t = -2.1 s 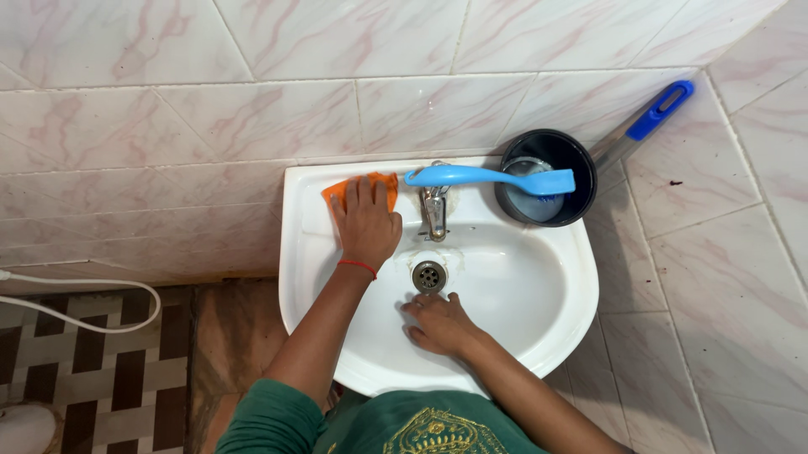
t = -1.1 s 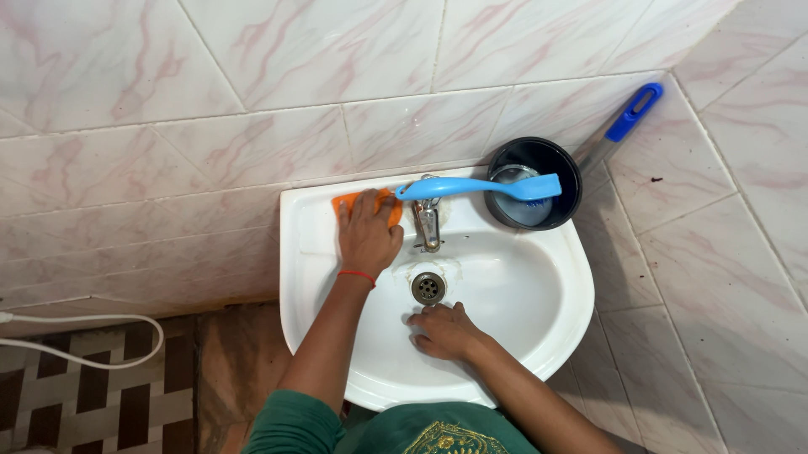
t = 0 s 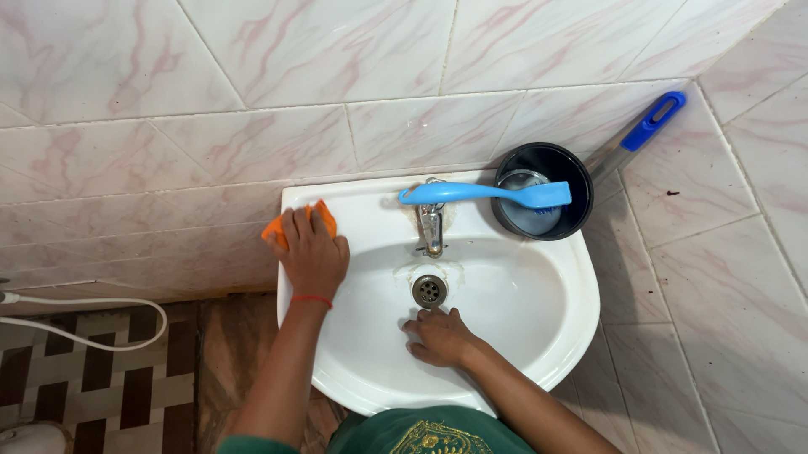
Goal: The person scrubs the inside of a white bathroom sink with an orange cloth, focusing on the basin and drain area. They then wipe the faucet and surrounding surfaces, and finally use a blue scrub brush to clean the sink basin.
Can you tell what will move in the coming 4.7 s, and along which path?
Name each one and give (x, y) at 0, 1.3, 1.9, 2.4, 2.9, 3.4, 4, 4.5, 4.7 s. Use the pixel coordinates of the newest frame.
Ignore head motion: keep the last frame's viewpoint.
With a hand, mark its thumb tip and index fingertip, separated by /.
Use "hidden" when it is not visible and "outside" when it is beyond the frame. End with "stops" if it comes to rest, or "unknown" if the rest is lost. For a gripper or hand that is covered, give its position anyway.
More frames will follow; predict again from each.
orange cloth: (298, 227) (338, 214) (369, 198) (355, 210) (374, 196) (324, 199) (291, 227) (292, 271) (294, 240)
left hand: (331, 239)/(312, 211) (371, 231)/(340, 201) (396, 219)/(394, 190) (378, 228)/(369, 199) (400, 219)/(396, 193) (350, 215)/(339, 187) (314, 241)/(303, 222) (323, 287)/(306, 263) (326, 251)/(311, 233)
right hand: (414, 349)/(407, 329) (417, 349)/(410, 331) (417, 351)/(410, 332) (398, 341)/(372, 307) (401, 342)/(372, 308) (398, 341)/(369, 307) (395, 341)/(366, 306) (390, 341)/(363, 307) (390, 344)/(362, 310)

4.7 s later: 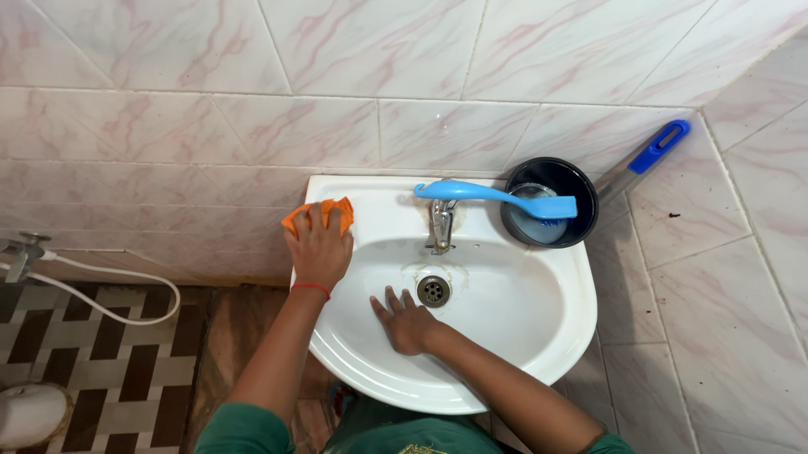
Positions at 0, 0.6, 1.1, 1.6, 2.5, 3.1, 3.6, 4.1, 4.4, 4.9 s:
orange cloth: (318, 218) (320, 290) (313, 299) (333, 326) (355, 329) (372, 283) (385, 282) (364, 321) (454, 355) (411, 291)
left hand: (346, 233)/(334, 214) (357, 321)/(332, 280) (274, 273)/(269, 252) (290, 240)/(315, 236) (343, 243)/(329, 237) (351, 260)/(325, 238) stops
right hand: (396, 331)/(372, 295) (362, 304)/(364, 272) (300, 282)/(300, 252) (329, 344)/(321, 315) (344, 336)/(342, 316) (366, 258)/(377, 259) (389, 256)/(393, 264) (354, 317)/(351, 308) (445, 369)/(425, 359) (402, 314)/(395, 284)

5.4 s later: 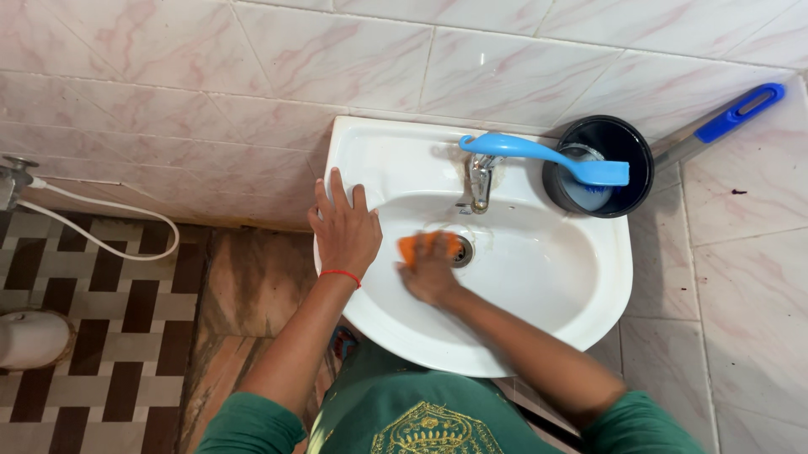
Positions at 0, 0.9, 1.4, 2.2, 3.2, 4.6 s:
orange cloth: (427, 248) (446, 265) (452, 257) (452, 263) (467, 266) (434, 244)
right hand: (398, 266)/(422, 232) (446, 260)/(449, 245) (445, 262)/(449, 240) (458, 263)/(457, 254) (468, 269)/(464, 267) (436, 264)/(430, 243)

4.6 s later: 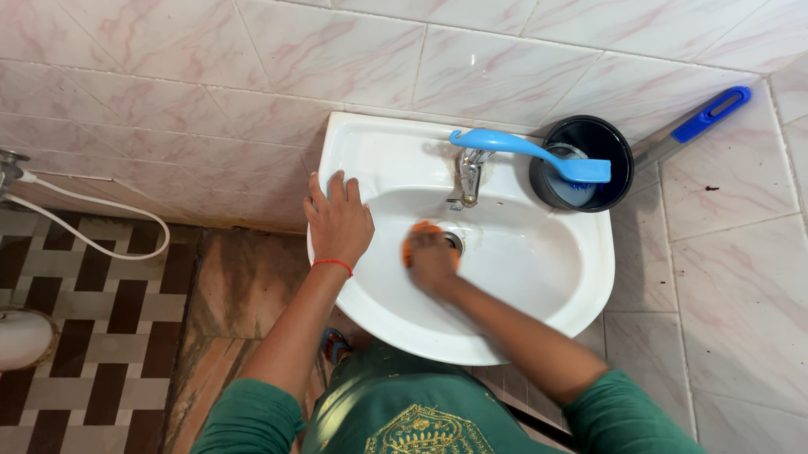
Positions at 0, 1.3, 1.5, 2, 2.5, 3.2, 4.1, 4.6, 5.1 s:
orange cloth: (425, 243) (435, 274) (398, 290) (406, 283) (486, 309) (476, 318) (403, 318) (464, 337) (382, 306)
left hand: (363, 208)/(350, 185) (362, 207)/(349, 184) (363, 207)/(349, 182) (362, 207)/(350, 182) (366, 205)/(354, 179) (362, 204)/(352, 184) (360, 205)/(352, 180) (364, 206)/(354, 177) (378, 197)/(371, 189)
right hand: (428, 263)/(422, 242) (414, 306)/(410, 265) (400, 312)/(383, 276) (399, 299)/(389, 286) (504, 319)/(471, 317) (485, 335)/(451, 331) (401, 328)/(392, 317) (469, 358)/(453, 349) (383, 316)/(360, 297)

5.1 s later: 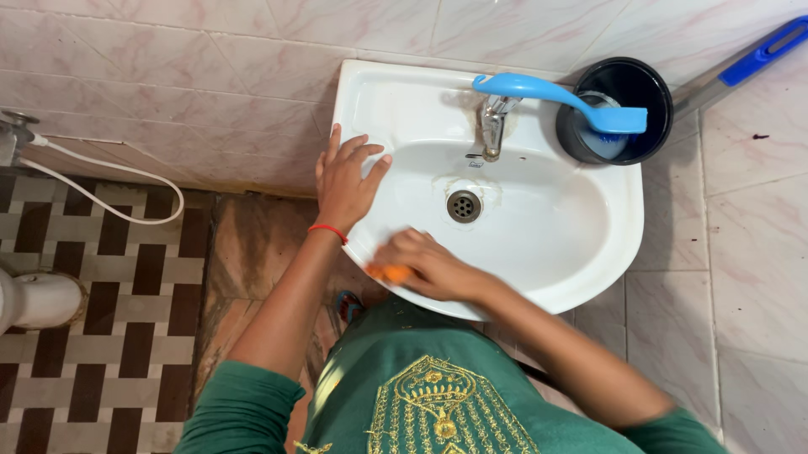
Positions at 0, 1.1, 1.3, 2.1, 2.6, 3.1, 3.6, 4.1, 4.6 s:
orange cloth: (391, 272) (516, 297) (469, 288) (411, 272) (532, 268) (527, 275) (453, 280) (604, 204) (605, 215)
left hand: (388, 160)/(381, 153) (389, 186)/(368, 143) (386, 188)/(369, 141) (379, 195)/(366, 140) (385, 198)/(373, 149) (387, 201)/(374, 156) stops
right hand: (393, 283)/(369, 263) (523, 313)/(499, 300) (476, 298)/(461, 290) (414, 292)/(400, 269) (534, 292)/(515, 274) (534, 296)/(514, 277) (458, 305)/(444, 279) (590, 223)/(592, 196) (585, 221)/(588, 187)

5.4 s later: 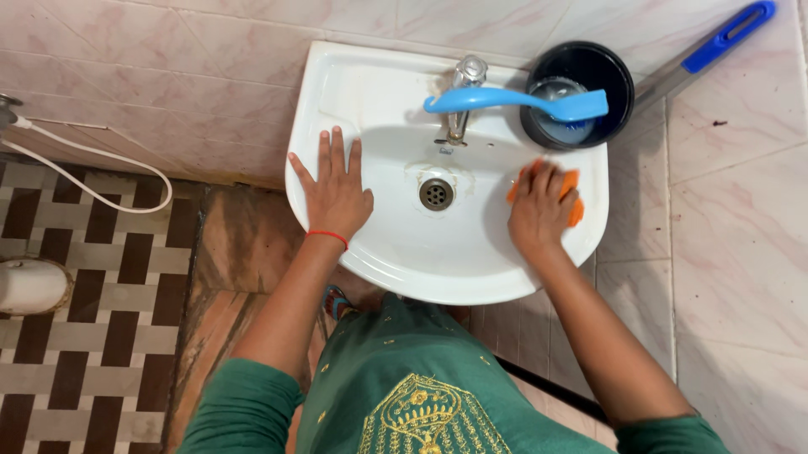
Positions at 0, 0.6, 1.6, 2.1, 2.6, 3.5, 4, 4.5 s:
orange cloth: (548, 193) (369, 183) (354, 149) (341, 94) (382, 85) (316, 97) (401, 73) (339, 63)
left hand: (360, 192)/(353, 140) (358, 193)/(353, 146) (356, 185)/(331, 129) (344, 151)/(313, 112) (341, 157)/(310, 108) (351, 148)/(307, 103) stops
right hand: (524, 204)/(531, 169) (367, 203)/(371, 172) (356, 179)/(354, 136) (328, 113)/(332, 88) (361, 105)/(374, 70) (314, 117)/(303, 95) (388, 91)/(394, 59) (333, 86)/(329, 53)

